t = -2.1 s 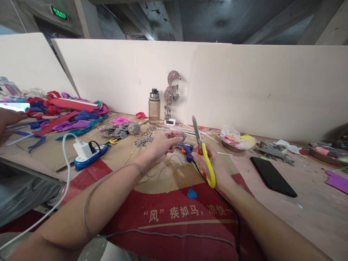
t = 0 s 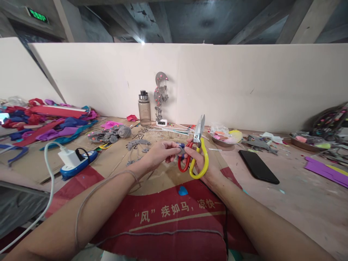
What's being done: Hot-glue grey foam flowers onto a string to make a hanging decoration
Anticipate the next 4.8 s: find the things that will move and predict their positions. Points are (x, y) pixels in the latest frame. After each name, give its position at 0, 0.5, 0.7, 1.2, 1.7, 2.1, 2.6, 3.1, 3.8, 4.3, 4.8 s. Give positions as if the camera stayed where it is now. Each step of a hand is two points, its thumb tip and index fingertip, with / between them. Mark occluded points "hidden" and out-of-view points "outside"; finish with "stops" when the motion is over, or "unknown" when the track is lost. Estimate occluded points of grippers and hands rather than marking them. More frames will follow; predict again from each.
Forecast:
scissors with red and yellow handles: (196, 148) (202, 153) (215, 167) (220, 173) (230, 186) stops
small blue and grey foam piece: (182, 147) (169, 138) (167, 135) (167, 138) (168, 140) (176, 143) (166, 138) (164, 133) (166, 136) (173, 153) (169, 138)
long grey string: (125, 172) (125, 172) (125, 172) (125, 172) (125, 172) (125, 172) (125, 172) (113, 162) (113, 164) (108, 168) (112, 171)
left hand: (183, 150)/(180, 154) (170, 138)/(165, 136) (168, 136)/(164, 136) (166, 140)/(167, 136) (166, 144)/(171, 138) (169, 138)/(174, 145) (166, 137)/(165, 140) (165, 134)/(163, 135) (166, 137)/(165, 138) (173, 152)/(173, 152) (171, 138)/(168, 140)
right hand: (186, 147)/(188, 141) (196, 153)/(201, 151) (215, 170)/(213, 165) (181, 140)/(177, 134) (168, 140)/(168, 141) (179, 143)/(181, 146) (177, 161)/(170, 161) (168, 168)/(168, 173) (169, 163)/(168, 166) (180, 143)/(184, 144) (178, 143)/(180, 146)

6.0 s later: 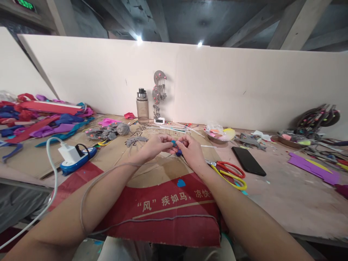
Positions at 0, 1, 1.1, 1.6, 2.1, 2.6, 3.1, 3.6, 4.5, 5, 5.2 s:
blue hot glue gun: (178, 152) (174, 144) (175, 144) (183, 130) (191, 122) (182, 128) (180, 129) (180, 131) (181, 130) (182, 129) (183, 135)
small blue and grey foam piece: (174, 144) (163, 131) (162, 131) (162, 129) (159, 128) (159, 127) (159, 127) (159, 127) (159, 128) (160, 129) (163, 132)
long grey string: (123, 165) (117, 161) (115, 161) (113, 160) (117, 157) stops
left hand: (178, 145)/(178, 145) (167, 133)/(164, 136) (167, 132)/(164, 133) (166, 130)/(163, 133) (162, 129)/(160, 131) (161, 129)/(158, 129) (161, 128)/(157, 128) (162, 129)/(158, 129) (162, 129)/(158, 129) (163, 130)/(158, 129) (165, 132)/(162, 132)
right hand: (178, 142)/(179, 144) (177, 145)/(180, 149) (174, 149)/(180, 149) (186, 142)/(186, 142) (187, 136)/(189, 129) (180, 138)/(180, 132) (180, 140)/(183, 129) (180, 140)/(181, 129) (180, 140)/(182, 127) (181, 140)/(184, 130) (180, 142)/(183, 139)

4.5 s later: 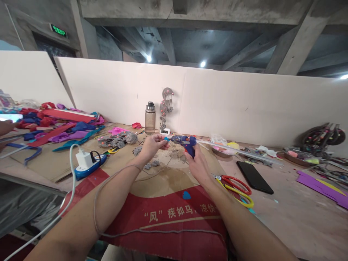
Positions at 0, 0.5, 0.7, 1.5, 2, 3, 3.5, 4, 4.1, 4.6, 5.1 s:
blue hot glue gun: (187, 142) (188, 142) (189, 147) (183, 157) (192, 141) (187, 143) (187, 143) (187, 145) (187, 146) (193, 140) (189, 142)
right hand: (186, 151)/(189, 140) (187, 152)/(190, 142) (186, 154)/(188, 151) (187, 155)/(190, 158) (192, 147)/(192, 149) (185, 152)/(186, 150) (185, 152)/(185, 146) unknown

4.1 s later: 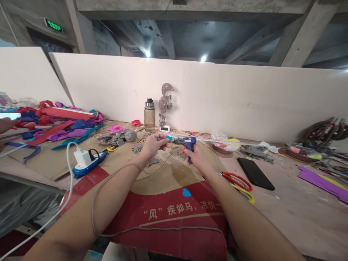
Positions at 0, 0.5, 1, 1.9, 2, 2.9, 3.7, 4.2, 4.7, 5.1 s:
blue hot glue gun: (187, 143) (191, 137) (187, 139) (186, 140) (187, 140) (189, 136) (184, 139) (185, 140) (186, 139) (183, 148)
right hand: (184, 150)/(185, 149) (189, 145)/(190, 143) (185, 148)/(186, 144) (185, 149)/(187, 143) (185, 149)/(187, 143) (188, 143)/(189, 142) (184, 147)/(185, 143) (184, 147)/(185, 141) (185, 147)/(186, 140) (185, 152)/(185, 154)

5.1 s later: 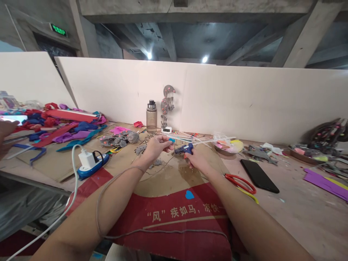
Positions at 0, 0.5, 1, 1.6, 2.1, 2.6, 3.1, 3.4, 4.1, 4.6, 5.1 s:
small blue and grey foam piece: (172, 141) (175, 143) (179, 147) (181, 147) (179, 149) stops
long grey string: (132, 168) (133, 172) (135, 172) (136, 172) (136, 174) (136, 174) (136, 171) (135, 171) (134, 177) stops
left hand: (175, 141)/(170, 142) (176, 144)/(174, 144) (183, 147)/(178, 147) (183, 149)/(181, 150) (182, 150)/(179, 151) (178, 152)/(178, 152) (181, 151)/(179, 153) (180, 151)/(182, 151) (177, 151)/(178, 152) (178, 150)/(178, 150) (180, 150)/(178, 149)
right hand: (187, 154)/(188, 156) (177, 148)/(179, 146) (183, 146)/(183, 149) (184, 146)/(183, 149) (183, 148)/(182, 150) (182, 149)/(181, 152) (182, 149)/(182, 153) (185, 149)/(185, 152) (183, 151)/(183, 151) stops

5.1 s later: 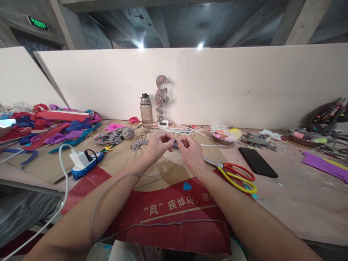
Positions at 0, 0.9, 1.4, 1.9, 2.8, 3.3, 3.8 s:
blue hot glue gun: (176, 146) (176, 146) (176, 146) (176, 146) (187, 129) (182, 126) (179, 129)
small blue and grey foam piece: (176, 143) (178, 144) (166, 135) (159, 127) (163, 129) (163, 129) (161, 128)
left hand: (175, 143)/(174, 142) (179, 142)/(179, 143) (167, 133)/(165, 135) (159, 125)/(158, 127) (164, 128)/(164, 130) (163, 127)/(163, 129) (161, 126)/(161, 128)
right hand: (178, 141)/(178, 144) (180, 142)/(179, 143) (176, 146)/(175, 148) (204, 145)/(204, 149) (191, 141)/(193, 138) (186, 137)/(190, 133) (184, 141)/(187, 135)

